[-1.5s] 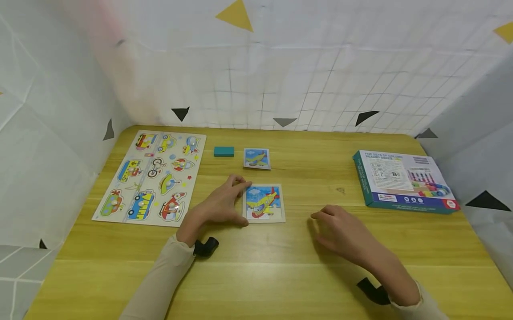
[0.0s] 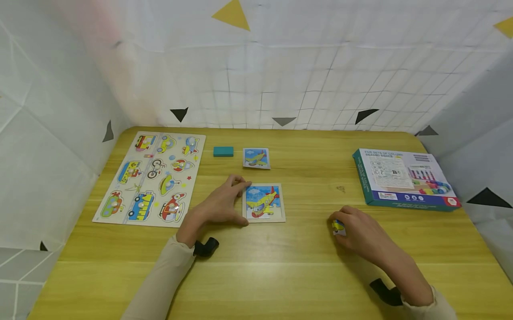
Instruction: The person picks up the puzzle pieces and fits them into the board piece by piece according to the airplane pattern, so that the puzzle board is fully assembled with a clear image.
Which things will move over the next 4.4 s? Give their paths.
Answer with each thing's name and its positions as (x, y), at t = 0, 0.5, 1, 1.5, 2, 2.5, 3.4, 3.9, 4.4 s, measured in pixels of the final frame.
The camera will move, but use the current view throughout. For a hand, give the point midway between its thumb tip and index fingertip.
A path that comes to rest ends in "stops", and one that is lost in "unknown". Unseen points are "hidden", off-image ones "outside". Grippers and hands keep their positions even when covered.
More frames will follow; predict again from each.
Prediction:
yellow and blue puzzle piece: (338, 228) (336, 228) (326, 221) (314, 218) (300, 215) (290, 213) (278, 212) stops
right hand: (338, 230) (337, 230) (325, 224) (313, 221) (301, 220) (291, 218) (279, 217) stops

